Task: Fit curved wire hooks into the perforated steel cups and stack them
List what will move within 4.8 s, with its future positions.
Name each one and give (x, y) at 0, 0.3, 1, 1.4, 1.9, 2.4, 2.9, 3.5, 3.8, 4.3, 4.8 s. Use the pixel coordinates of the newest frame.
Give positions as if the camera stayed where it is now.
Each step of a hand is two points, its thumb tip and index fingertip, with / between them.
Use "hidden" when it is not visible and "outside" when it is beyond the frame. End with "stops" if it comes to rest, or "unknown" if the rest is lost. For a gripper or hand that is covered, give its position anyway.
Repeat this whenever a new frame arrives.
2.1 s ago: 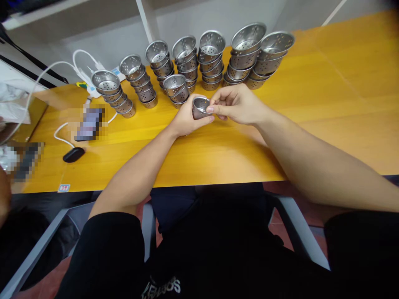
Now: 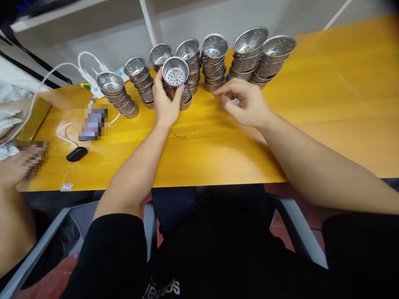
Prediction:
perforated steel cup: hidden hidden (233, 100) (220, 100) (203, 105) (197, 99) (198, 98) (197, 98) (198, 99) (200, 103) (199, 105)
curved wire hook: (185, 136) (185, 136) (185, 136) (185, 136) (185, 136) (185, 136) (185, 136) (208, 131) (223, 118) (230, 120) (230, 123)
left hand: (182, 88)/(164, 65) (183, 88)/(169, 69) (193, 94)/(183, 68) (210, 118)/(209, 97) (208, 120)/(204, 92) (203, 110)/(196, 87) (203, 111)/(198, 89) (203, 110)/(197, 89) (204, 110)/(199, 88) (205, 115)/(200, 91) (204, 115)/(200, 93)
right hand: (212, 102)/(210, 100) (212, 103)/(210, 102) (229, 94)/(226, 92) (220, 112)/(224, 111) (194, 141)/(188, 137) (196, 139)/(188, 132) (219, 127)/(221, 130) (208, 129)/(202, 134) (222, 116)/(216, 112) (239, 121)/(239, 121) (235, 125)/(240, 124)

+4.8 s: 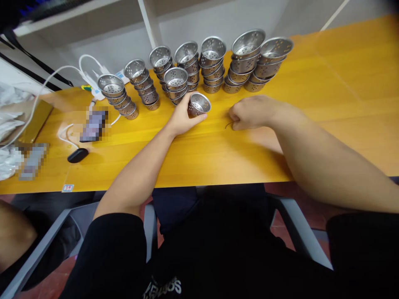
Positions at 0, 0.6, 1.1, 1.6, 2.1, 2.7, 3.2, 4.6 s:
curved wire hook: (229, 124) (230, 126) (229, 126) (223, 111) (224, 96) (222, 93) stops
right hand: (235, 126)/(239, 124) (240, 124)/(239, 123) (237, 128)/(237, 126) (225, 119)/(225, 109) (216, 98)/(223, 97) (217, 94)/(220, 96) (212, 96)/(221, 98) (213, 96)/(221, 96)

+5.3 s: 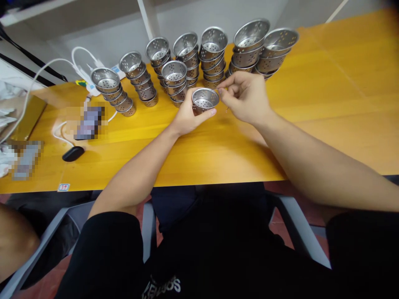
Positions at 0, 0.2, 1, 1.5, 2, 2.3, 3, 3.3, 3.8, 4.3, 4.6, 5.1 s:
perforated steel cup: (204, 100) (208, 103) (206, 105) (205, 106) (205, 106) (205, 106) (201, 102) (201, 103) (202, 102) (215, 92) (220, 92) (219, 93)
curved wire hook: (219, 89) (217, 92) (210, 101) (206, 104) (206, 105) (206, 104) (202, 103) (201, 103) (202, 103) hidden hidden hidden
left hand: (210, 115)/(203, 89) (214, 119)/(208, 92) (219, 115)/(210, 99) (216, 118)/(208, 99) (216, 117)/(208, 99) (216, 119)/(208, 98) (211, 115)/(203, 90) (210, 117)/(204, 91) (211, 116)/(204, 90) (208, 114)/(202, 89) (204, 113)/(205, 103) (197, 111)/(199, 103)
right hand: (208, 91)/(217, 95) (205, 93)/(216, 96) (206, 97)/(212, 101) (206, 111)/(217, 102) (203, 112)/(214, 104) (207, 106)/(213, 103) (208, 111)/(207, 108) (202, 121)/(202, 112) (204, 115)/(202, 107) (215, 103)/(219, 97) (222, 100)/(223, 96) (224, 102)/(222, 100)

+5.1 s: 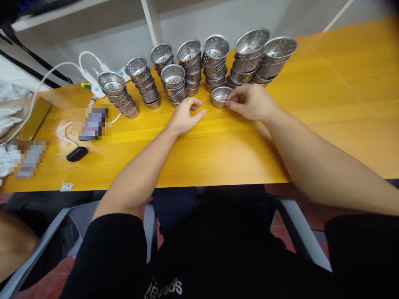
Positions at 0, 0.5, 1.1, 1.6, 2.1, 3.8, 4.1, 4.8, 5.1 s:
perforated steel cup: (173, 76) (171, 76) (171, 76) (171, 77) (169, 76) (164, 74) stops
perforated steel cup: (221, 97) (220, 98) (220, 98) (220, 97) (215, 98) (253, 102) (284, 85) (283, 80) (282, 80)
stack of perforated steel cups: (177, 93) (175, 93) (175, 93) (175, 93) (173, 93) (169, 92) stops
left hand: (200, 114)/(202, 106) (198, 112)/(199, 105) (200, 113)/(202, 107) (200, 113)/(202, 108) (199, 113)/(200, 108) (199, 115)/(201, 111) (199, 112)/(201, 110) (163, 82)/(141, 52) (134, 80)/(99, 70)
right hand: (226, 105)/(224, 104) (223, 106)/(223, 103) (223, 107)/(222, 104) (223, 108)/(222, 104) (215, 104)/(221, 100) (252, 112)/(259, 110) (280, 93)/(282, 88) (290, 70)/(285, 67) (290, 70)/(283, 67)

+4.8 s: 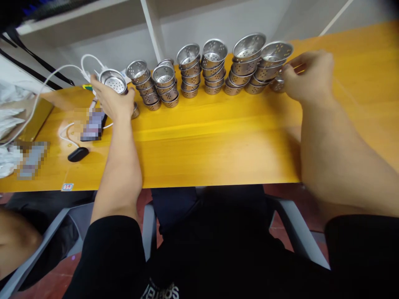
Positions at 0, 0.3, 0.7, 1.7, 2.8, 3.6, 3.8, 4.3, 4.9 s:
perforated steel cup: (113, 82) (111, 80) (132, 61) (199, 105) (199, 103) (199, 103) (204, 99) (209, 104) (206, 109)
perforated steel cup: (116, 91) (114, 90) (133, 74) (193, 107) (192, 106) (194, 111) (196, 112) (195, 112) (197, 102)
left hand: (163, 85)/(142, 56) (136, 82)/(101, 73) (150, 80)/(105, 47) (205, 116)/(204, 95) (205, 118)/(201, 93) (208, 120)/(201, 96) (208, 124)/(200, 95) (202, 122)/(194, 91) (200, 116)/(197, 92)
right hand: (287, 73)/(282, 71) (286, 74)/(280, 71) (301, 54)/(289, 46) (199, 121)/(195, 108) (206, 121)/(203, 112) (206, 120)/(200, 109) (209, 112)/(206, 106) (211, 117)/(211, 111) (207, 117)/(201, 100)

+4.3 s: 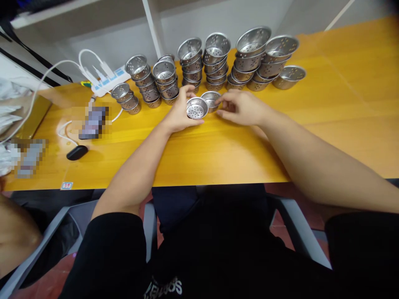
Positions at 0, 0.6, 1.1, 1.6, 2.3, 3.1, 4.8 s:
perforated steel cup: (196, 109) (198, 99) (201, 103) (203, 105) (194, 93) (204, 98) (204, 98)
curved wire hook: hidden (204, 98) (209, 102) (212, 103) (238, 101) (237, 110) (239, 110)
left hand: (203, 120)/(195, 87) (201, 113)/(199, 88) (207, 117)/(204, 93) (206, 122)/(207, 93) (197, 108)/(186, 75) (205, 111)/(199, 88) (207, 112)/(198, 77)
right hand: (213, 115)/(212, 108) (209, 114)/(202, 97) (206, 123)/(204, 110) (211, 120)/(211, 111) (226, 111)/(234, 104) (230, 109)/(235, 105) unknown

